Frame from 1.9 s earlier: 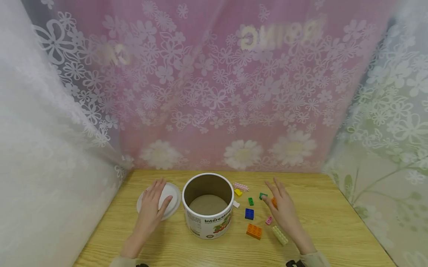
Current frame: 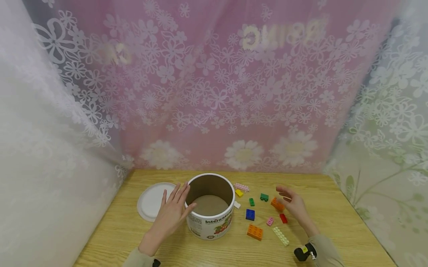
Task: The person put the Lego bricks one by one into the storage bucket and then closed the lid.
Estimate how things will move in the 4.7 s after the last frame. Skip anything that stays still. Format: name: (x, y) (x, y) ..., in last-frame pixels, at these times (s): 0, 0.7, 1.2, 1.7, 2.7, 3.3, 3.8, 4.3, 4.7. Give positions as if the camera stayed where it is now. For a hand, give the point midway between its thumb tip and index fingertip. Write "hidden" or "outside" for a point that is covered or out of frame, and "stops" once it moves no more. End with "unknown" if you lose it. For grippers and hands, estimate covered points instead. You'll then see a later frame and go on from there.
orange Lego brick: (278, 205) (279, 203) (276, 197) (272, 191) (250, 181) (235, 176) (219, 177) (210, 181) (210, 182)
right hand: (280, 192) (280, 202) (277, 196) (273, 190) (251, 181) (236, 176) (220, 178) (212, 181) (212, 182)

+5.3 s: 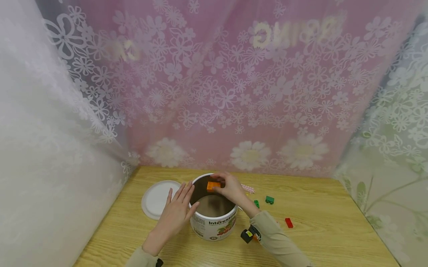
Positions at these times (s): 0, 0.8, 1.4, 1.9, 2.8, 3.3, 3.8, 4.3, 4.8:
orange Lego brick: (213, 186) (215, 204) stops
small red Lego brick: (289, 222) (289, 222) (289, 222) (289, 222) (289, 222) (290, 221) (288, 221) (282, 207) (274, 200)
right hand: (216, 182) (222, 175) (257, 171) (283, 182) (292, 214) (291, 220) (291, 220) (285, 208) (277, 201)

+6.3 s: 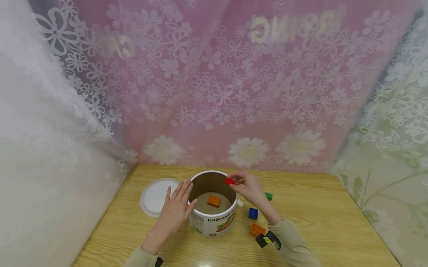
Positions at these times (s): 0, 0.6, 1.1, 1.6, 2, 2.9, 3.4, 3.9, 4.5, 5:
small red Lego brick: (229, 181) (212, 180) (206, 182) (201, 210) hidden hidden hidden hidden hidden hidden
right hand: (233, 182) (214, 180) (209, 183) (208, 181) (209, 178) (246, 177) (263, 185) (274, 200) (280, 214) (282, 225)

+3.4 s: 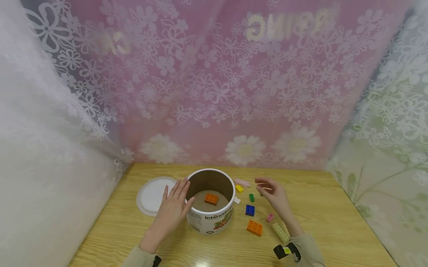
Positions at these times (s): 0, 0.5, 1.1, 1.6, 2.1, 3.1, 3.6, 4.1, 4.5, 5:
long cream Lego plate: (280, 232) (280, 232) (280, 232) (280, 232) (278, 227) (269, 203) (259, 192) (243, 181) (226, 178) (210, 180)
right hand: (260, 182) (271, 197) (276, 211) (279, 222) (278, 223) (270, 202) (259, 190) (244, 180) (227, 178) (210, 179)

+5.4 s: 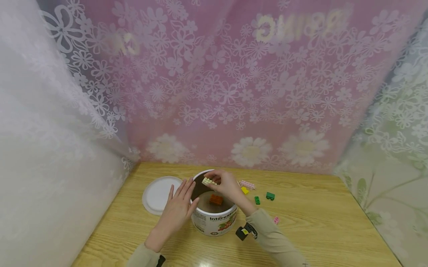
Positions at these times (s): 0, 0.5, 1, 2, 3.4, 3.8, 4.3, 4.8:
long cream Lego plate: (209, 182) (208, 184) (208, 191) (206, 206) stops
right hand: (211, 181) (210, 183) (210, 182) (230, 172) (272, 185) (272, 193) (272, 197) (271, 188)

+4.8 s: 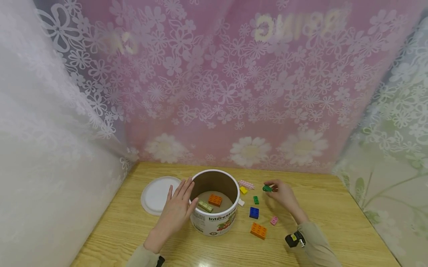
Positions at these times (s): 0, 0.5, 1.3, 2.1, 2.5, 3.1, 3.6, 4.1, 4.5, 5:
green Lego brick with wheels: (267, 188) (261, 180) (242, 174) (220, 175) (217, 177) (220, 195) stops
right hand: (269, 188) (263, 180) (244, 174) (222, 175) (219, 178) (219, 177) (225, 174) (242, 173) (257, 178) (267, 194)

